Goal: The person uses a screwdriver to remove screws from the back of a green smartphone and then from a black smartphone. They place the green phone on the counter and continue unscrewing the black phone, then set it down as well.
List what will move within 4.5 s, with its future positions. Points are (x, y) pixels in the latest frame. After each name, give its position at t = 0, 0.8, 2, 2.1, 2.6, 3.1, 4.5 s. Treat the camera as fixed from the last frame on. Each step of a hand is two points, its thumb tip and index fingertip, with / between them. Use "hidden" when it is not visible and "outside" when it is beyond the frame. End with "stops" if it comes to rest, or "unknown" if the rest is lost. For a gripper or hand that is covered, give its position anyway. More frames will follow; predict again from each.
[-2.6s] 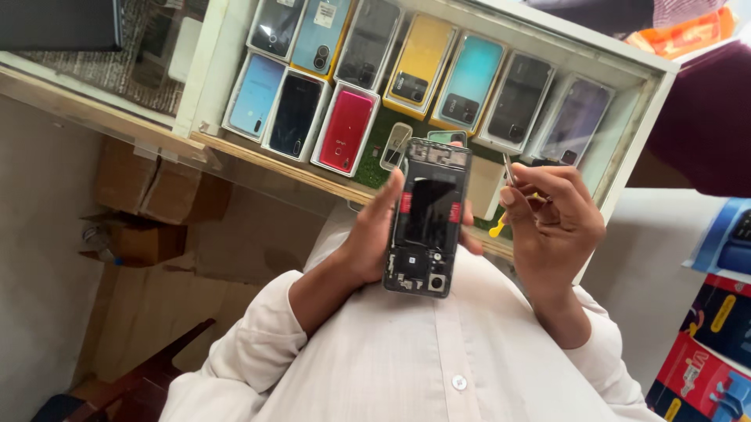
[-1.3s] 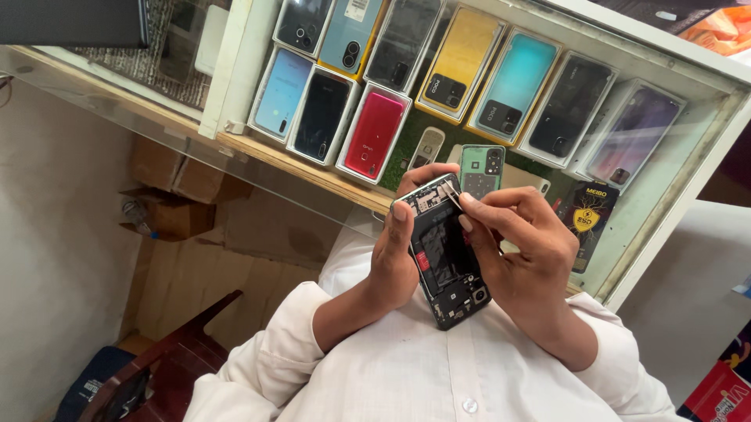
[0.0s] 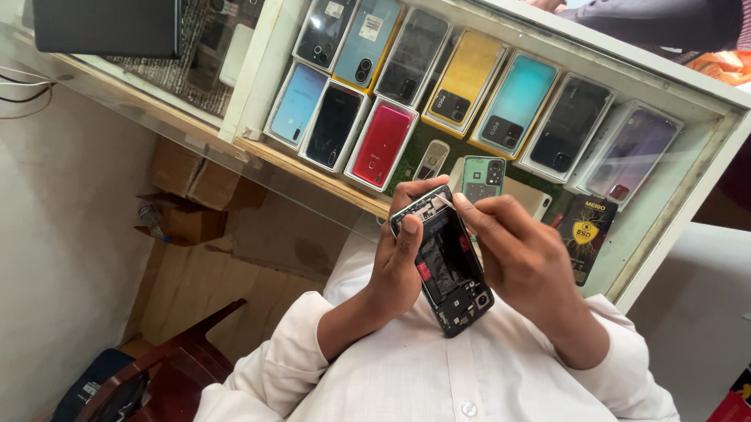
thin metal pry tool: (464, 215) (471, 214) (490, 212) (490, 211) (489, 218) (471, 222) (479, 216)
left hand: (408, 215)/(443, 181) (433, 209)/(451, 179) (443, 213)/(461, 180) (444, 211)/(462, 178) (442, 211)/(460, 177) (437, 213)/(453, 179) (449, 208)/(466, 179)
right hand: (481, 229)/(456, 196) (484, 229)/(469, 200) (491, 210)/(491, 205) (493, 209)/(492, 203) (493, 227)/(492, 208) (488, 236)/(472, 213) (480, 224)/(483, 211)

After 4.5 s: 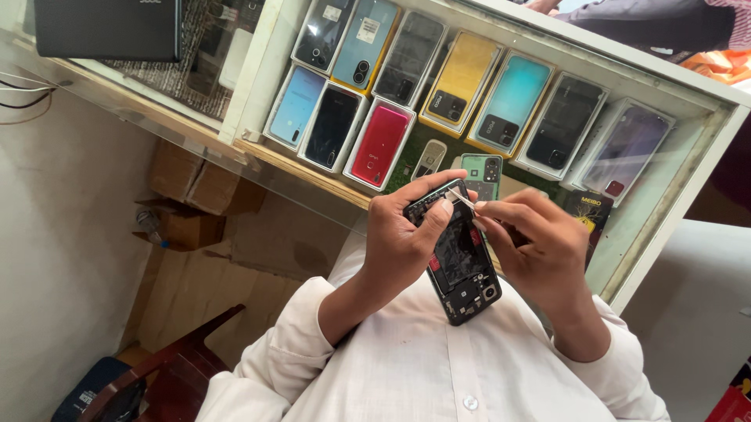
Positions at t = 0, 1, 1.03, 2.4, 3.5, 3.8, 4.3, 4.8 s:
opened black smartphone: (453, 252) (455, 251) (456, 251) (412, 316) (406, 331) (407, 331) (408, 325) (408, 323)
thin metal pry tool: (478, 209) (492, 209) (493, 209) (511, 217) (500, 233) (498, 235) (499, 233) (511, 234)
left hand: (448, 201)/(464, 173) (451, 202)/(468, 170) (451, 203)/(466, 170) (464, 303)/(460, 294) (462, 322)/(447, 307) (462, 321)/(449, 306) (463, 314)/(453, 305) (464, 318)/(465, 305)
right hand: (478, 217)/(481, 204) (498, 211)/(492, 192) (500, 210)/(494, 192) (502, 227)/(491, 227) (489, 251)/(484, 250) (489, 250)/(482, 250) (487, 248)/(481, 248) (492, 235)/(504, 255)

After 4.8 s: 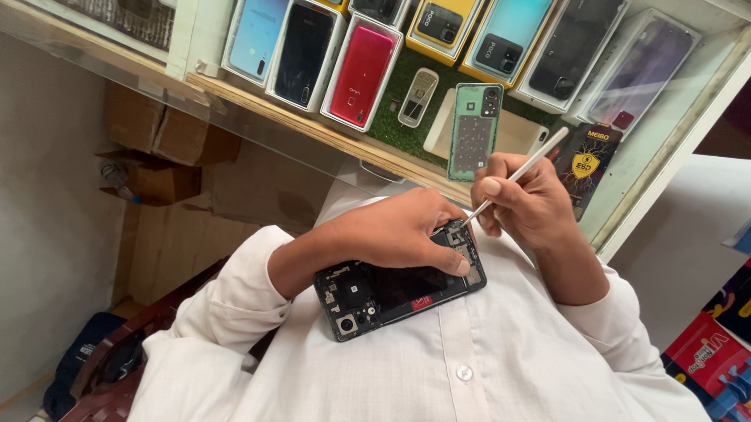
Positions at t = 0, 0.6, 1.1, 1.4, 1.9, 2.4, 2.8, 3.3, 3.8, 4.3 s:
opened black smartphone: (400, 279) (394, 284) (391, 293) (396, 292) stops
thin metal pry tool: (514, 177) (524, 174) (530, 217) (530, 223) (523, 216) (514, 215) (514, 214) (513, 209) (514, 207) (510, 214)
left hand: (462, 272)/(461, 257) (468, 231)/(477, 254) (458, 268)/(475, 263) (455, 266)/(469, 263) stops
right hand: (492, 178)/(504, 200) (534, 178)/(614, 88) (560, 209)/(540, 205) (571, 229)/(528, 206) (525, 225)/(522, 204) (515, 231)/(511, 211) (515, 226)/(511, 207) (513, 226)/(518, 212) (512, 224)/(519, 209) (507, 231)/(526, 216)

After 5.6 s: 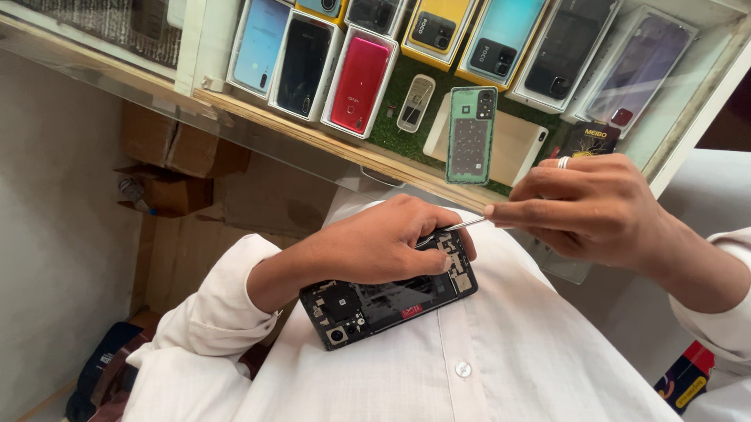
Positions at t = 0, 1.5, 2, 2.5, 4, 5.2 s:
opened black smartphone: (390, 288) (388, 300) (388, 301) (383, 296) (383, 264) (397, 217)
thin metal pry tool: (500, 216) (490, 255) (487, 229) (461, 236) (445, 207) (462, 173)
left hand: (445, 262)/(465, 256) (447, 281)/(455, 270) (448, 274)/(472, 258) (439, 255)/(449, 245) (425, 204)/(441, 193) (437, 157)/(478, 142)
right hand: (507, 220)/(495, 214) (501, 261)/(491, 253) (511, 226)/(480, 222) (485, 259)/(463, 231) (453, 226)/(440, 186) (475, 181)/(466, 152)

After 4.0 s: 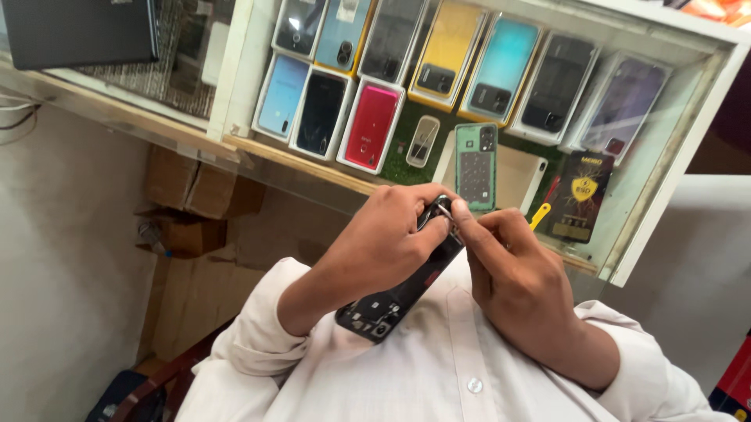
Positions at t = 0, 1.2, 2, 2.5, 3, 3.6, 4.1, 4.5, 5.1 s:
opened black smartphone: (405, 279) (417, 232) (413, 238) (413, 236) (414, 241) (418, 250) (426, 248) (431, 246) (433, 250)
thin metal pry tool: (459, 224) (472, 192) (496, 214) (501, 213) (500, 223) (504, 230) (498, 210) (512, 203) (524, 212)
left hand: (440, 222)/(454, 212) (450, 177)/(485, 164) (462, 184)/(482, 197) (460, 173)/(484, 191) (445, 173)/(480, 199) (439, 218)/(488, 205) (450, 211)/(492, 203) (455, 208)/(495, 199) (470, 204)/(500, 208)
right hand: (467, 242)/(454, 204) (485, 200)/(475, 173) (488, 217)/(493, 191) (481, 204)/(498, 188) (482, 216)/(492, 207) (483, 224)/(506, 217) (497, 211)/(504, 203) (511, 201)/(515, 197) (499, 213)/(523, 213)

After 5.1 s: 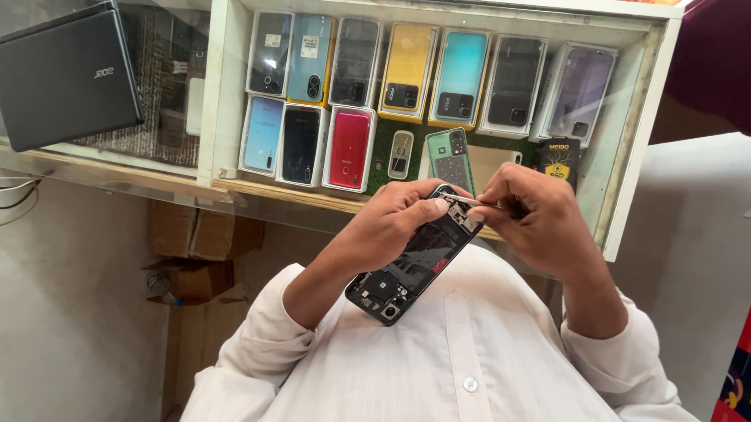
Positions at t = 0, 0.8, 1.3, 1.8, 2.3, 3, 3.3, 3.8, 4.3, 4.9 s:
opened black smartphone: (414, 256) (411, 259) (407, 273) (404, 271) (386, 281) (365, 277) (363, 269) (347, 247) (336, 245) (340, 249)
thin metal pry tool: (493, 206) (530, 181) (570, 218) (530, 212) (503, 222) (509, 248) (490, 234) (479, 244) (476, 235) (475, 230)
left hand: (440, 207)/(469, 206) (440, 216)/(473, 218) (447, 238)/(469, 247) (449, 238)/(464, 248) (435, 250)/(440, 255) (419, 249)/(419, 253) (417, 244)/(421, 248) (403, 220)/(411, 230) (389, 214)/(399, 224) (390, 215)/(414, 212)
right hand: (470, 210)/(492, 207) (532, 183)/(538, 163) (528, 223)/(516, 221) (495, 216)/(492, 211) (473, 234)/(473, 228) (470, 236)/(472, 245) (461, 224)/(469, 255) (441, 222)/(448, 229) (441, 228)/(458, 221) (434, 217)/(450, 216)

